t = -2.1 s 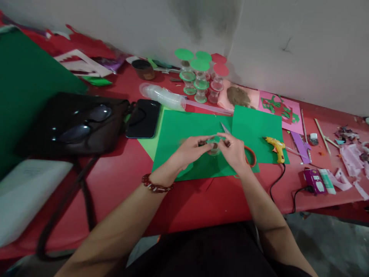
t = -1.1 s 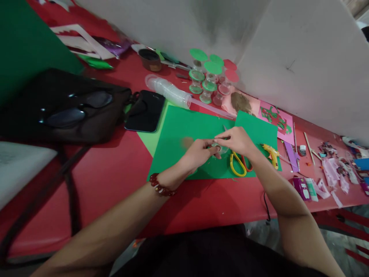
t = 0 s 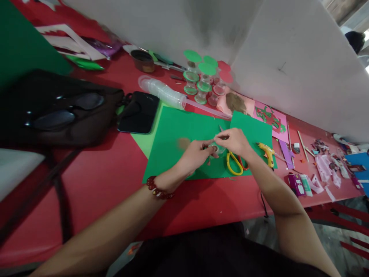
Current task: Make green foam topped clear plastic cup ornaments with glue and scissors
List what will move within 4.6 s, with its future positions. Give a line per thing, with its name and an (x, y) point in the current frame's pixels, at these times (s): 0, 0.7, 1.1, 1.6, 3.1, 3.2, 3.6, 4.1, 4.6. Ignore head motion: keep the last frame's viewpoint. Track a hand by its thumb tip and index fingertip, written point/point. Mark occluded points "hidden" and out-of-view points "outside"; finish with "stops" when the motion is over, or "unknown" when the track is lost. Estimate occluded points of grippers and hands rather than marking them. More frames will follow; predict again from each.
left hand: (216, 148)/(221, 146) (214, 147)/(219, 149) (214, 146)/(219, 146) (212, 146)/(215, 146) (204, 134)/(201, 128) (215, 150)/(207, 127) (220, 150)/(214, 135) stops
right hand: (216, 140)/(212, 142) (224, 132)/(222, 139) (216, 137)/(213, 140) (217, 136)/(213, 141) (263, 147)/(262, 149) (240, 139)/(238, 140) (213, 136)/(215, 140) (215, 137)/(216, 141) (219, 136)/(217, 136)

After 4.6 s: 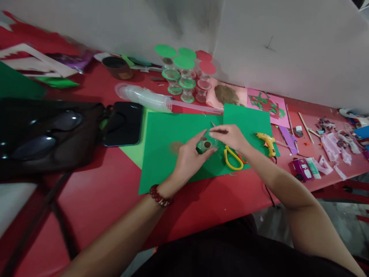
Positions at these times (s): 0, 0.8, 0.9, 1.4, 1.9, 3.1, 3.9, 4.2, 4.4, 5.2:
left hand: (214, 148)/(206, 131) (215, 150)/(207, 131) (215, 151)/(208, 130) (209, 149)/(209, 132) (208, 149)/(210, 133) (212, 149)/(210, 133) (212, 152)/(208, 130) (212, 153)/(209, 131) (212, 151)/(207, 130) (184, 128)/(177, 113)
right hand: (211, 133)/(209, 134) (219, 134)/(219, 136) (222, 138)/(218, 133) (213, 149)/(210, 150) (218, 151)/(215, 153) (227, 140)/(230, 146) (219, 137)/(216, 143) (215, 139)/(217, 145) (220, 131)/(222, 142) (264, 143)/(267, 142)

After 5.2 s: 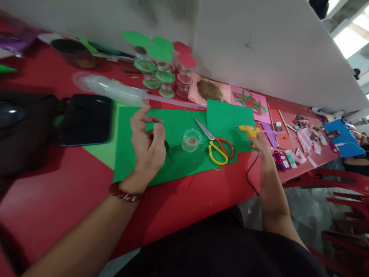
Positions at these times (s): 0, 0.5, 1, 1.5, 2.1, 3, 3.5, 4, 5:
yellow hot glue gun: (251, 132) (233, 123) (213, 133) (211, 132) (210, 130) (213, 126) (213, 126) (217, 127) (221, 130)
green foam circle: (164, 146) (147, 143) (138, 140) (143, 141) stops
left hand: (162, 122)/(154, 107) (147, 118)/(150, 127) (136, 115)/(142, 123) (138, 115)/(149, 125) (140, 115)/(150, 126) (141, 115)/(152, 126) (141, 116)/(151, 126) stops
right hand: (248, 138)/(251, 138) (230, 132)/(230, 133) (210, 140)/(214, 146) (208, 141)/(215, 146) (206, 139)/(216, 147) (210, 134)/(220, 145) (209, 132)/(222, 146) (213, 133)/(226, 145) (216, 135)/(225, 146)

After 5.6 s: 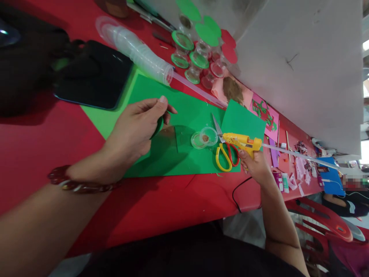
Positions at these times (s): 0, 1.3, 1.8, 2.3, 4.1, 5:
yellow hot glue gun: (244, 143) (244, 150) (242, 152) (239, 154) (234, 138) (231, 137)
right hand: (237, 149)/(233, 155) (236, 156)/(234, 163) (235, 159)/(236, 169) (230, 162)/(233, 171) (224, 146)/(223, 149) (220, 146)/(221, 147)

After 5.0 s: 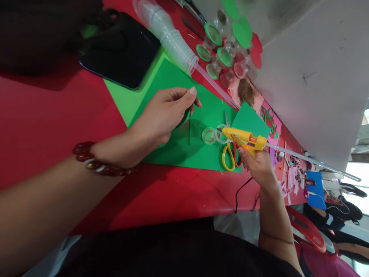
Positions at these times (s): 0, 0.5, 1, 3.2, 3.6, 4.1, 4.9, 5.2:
yellow hot glue gun: (245, 140) (245, 144) hidden (247, 151) (247, 151) (248, 153) (268, 151) (261, 158)
green foam circle: (184, 117) (184, 117) (184, 117) (184, 118) (184, 118) (184, 118) (179, 107) (198, 115)
left hand: (195, 90)/(199, 108) (194, 90)/(199, 109) (194, 90)/(199, 108) (195, 91)/(200, 110) (194, 91)/(199, 110) (195, 91)/(200, 109) (184, 91)/(190, 100) (200, 109)/(200, 103)

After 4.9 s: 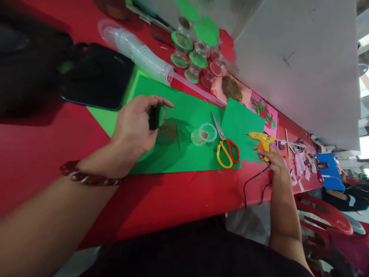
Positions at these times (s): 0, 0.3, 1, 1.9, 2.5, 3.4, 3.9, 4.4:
yellow hot glue gun: (262, 141) (259, 149) stops
green foam circle: (158, 116) (178, 119) (217, 128) (210, 132) stops
left hand: (161, 100)/(167, 107) (180, 114)/(177, 107) (194, 125)/(194, 114) (208, 148)/(204, 119) (206, 141)/(204, 124) (205, 139)/(202, 126) (205, 140)/(201, 127) (204, 143)/(207, 132)
right hand: (254, 150)/(259, 147) (261, 152)/(264, 150) (220, 130)/(221, 130) (220, 132)/(217, 124) (210, 139)/(210, 128) (206, 141)/(209, 127) (206, 142)/(209, 127) (214, 144)/(220, 128)

